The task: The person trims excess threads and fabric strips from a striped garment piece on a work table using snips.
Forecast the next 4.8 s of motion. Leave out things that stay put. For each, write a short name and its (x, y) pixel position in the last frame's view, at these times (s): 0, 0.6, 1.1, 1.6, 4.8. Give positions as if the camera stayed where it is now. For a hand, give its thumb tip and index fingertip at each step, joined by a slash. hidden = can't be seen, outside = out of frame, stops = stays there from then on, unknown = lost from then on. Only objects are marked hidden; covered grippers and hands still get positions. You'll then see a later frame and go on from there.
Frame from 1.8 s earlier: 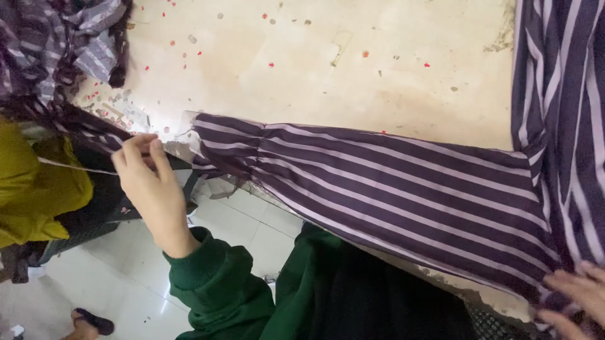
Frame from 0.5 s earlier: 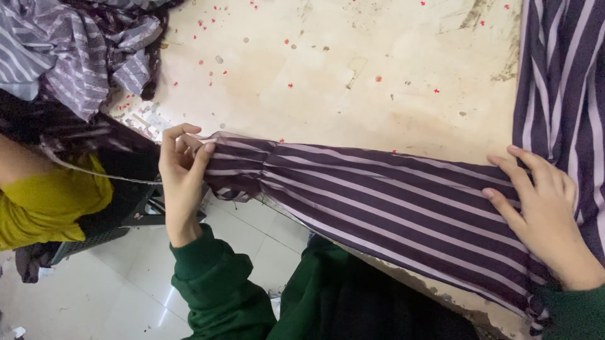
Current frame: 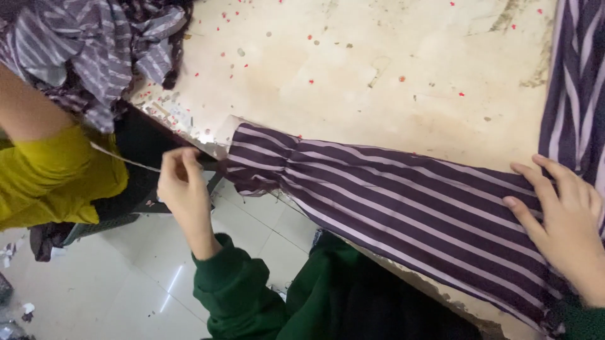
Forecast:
dark purple striped long-sleeved dress: (501, 222) (487, 222) (498, 202) (565, 192) (592, 185)
left hand: (185, 151)/(195, 155) (209, 153)/(200, 161) (252, 146)/(258, 137) (311, 130)/(310, 100) (295, 79)/(297, 73)
right hand: (511, 201)/(516, 166) (520, 200)/(519, 167) (512, 211)/(536, 164) (512, 259)/(546, 215) outside

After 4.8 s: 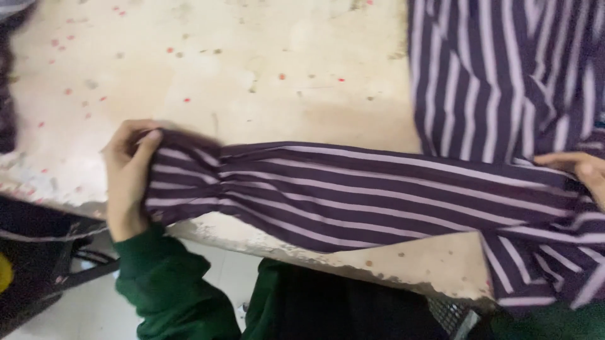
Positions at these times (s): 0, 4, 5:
dark purple striped long-sleeved dress: (463, 175) (404, 97) (340, 132)
left hand: (158, 134)/(159, 126) (381, 216)/(409, 191) (255, 189)/(246, 167)
right hand: (586, 161)/(544, 164) (419, 204)/(410, 215) (579, 237)/(580, 177)

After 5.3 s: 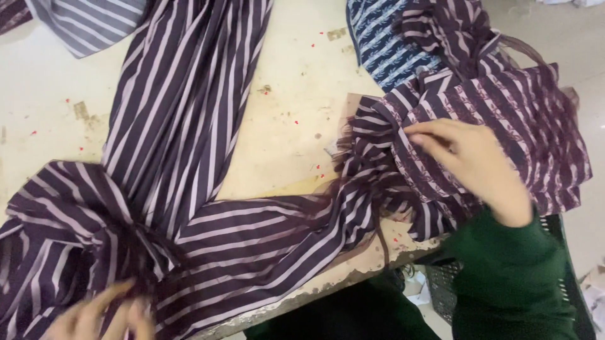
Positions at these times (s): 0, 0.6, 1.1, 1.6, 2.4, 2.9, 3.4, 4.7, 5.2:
dark purple striped long-sleeved dress: (161, 222) (160, 196) (168, 189) (166, 193) (163, 198) (135, 211) (161, 231) (123, 253) (128, 250)
left hand: (144, 294)/(148, 297) (178, 234)/(175, 229) (177, 233)/(184, 223) (164, 241)/(165, 234) (168, 233)/(160, 237) (179, 241)/(177, 232) (158, 225)/(161, 225) outside outside
right hand: (415, 141)/(403, 129) (445, 201)/(431, 187) (396, 186)/(419, 205) (429, 206)/(424, 185) (473, 218)/(494, 207) unknown

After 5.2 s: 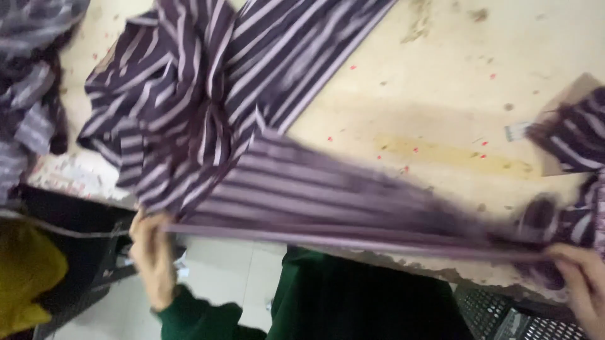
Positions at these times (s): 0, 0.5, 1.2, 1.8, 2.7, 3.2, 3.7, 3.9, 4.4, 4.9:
dark purple striped long-sleeved dress: (246, 132) (302, 100) (304, 96) (286, 106) (321, 105) (316, 68) (300, 102) (267, 50) (281, 113) (351, 112)
left hand: (160, 227)/(172, 221) (214, 97)/(221, 101) (210, 86)/(213, 90) (226, 87)/(225, 97) (216, 85)/(218, 91) (105, 85)/(108, 113) (299, 230)/(301, 215) (224, 145)/(221, 127) (212, 152)/(210, 143) (250, 193)/(254, 177)
right hand: (558, 266)/(547, 256) outside (599, 192)/(604, 182) outside outside (602, 184)/outside outside/(580, 131) (198, 82)/(209, 78) unknown

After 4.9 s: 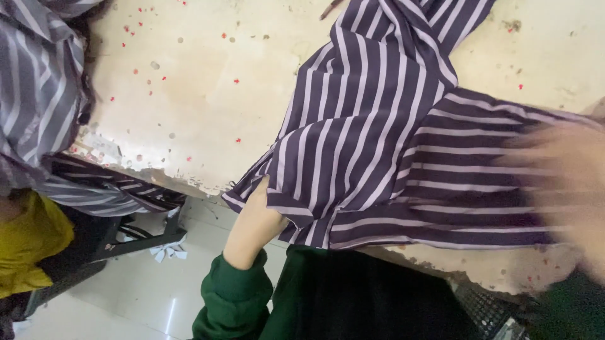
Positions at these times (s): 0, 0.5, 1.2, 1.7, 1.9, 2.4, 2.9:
dark purple striped long-sleeved dress: (397, 132) (408, 122) outside outside outside outside outside
left hand: (288, 200)/(294, 185) (259, 232)/(246, 211) (487, 173)/(493, 156) (532, 70)/(576, 64) (567, 78)/(592, 81) (503, 71)/(506, 100) (407, 184)/(425, 192)
right hand: (466, 204)/(435, 185) (320, 193)/(319, 192) (529, 191)/(499, 183) (585, 175)/outside (542, 140)/(570, 122) (530, 217)/(499, 190) (558, 258)/(578, 237)

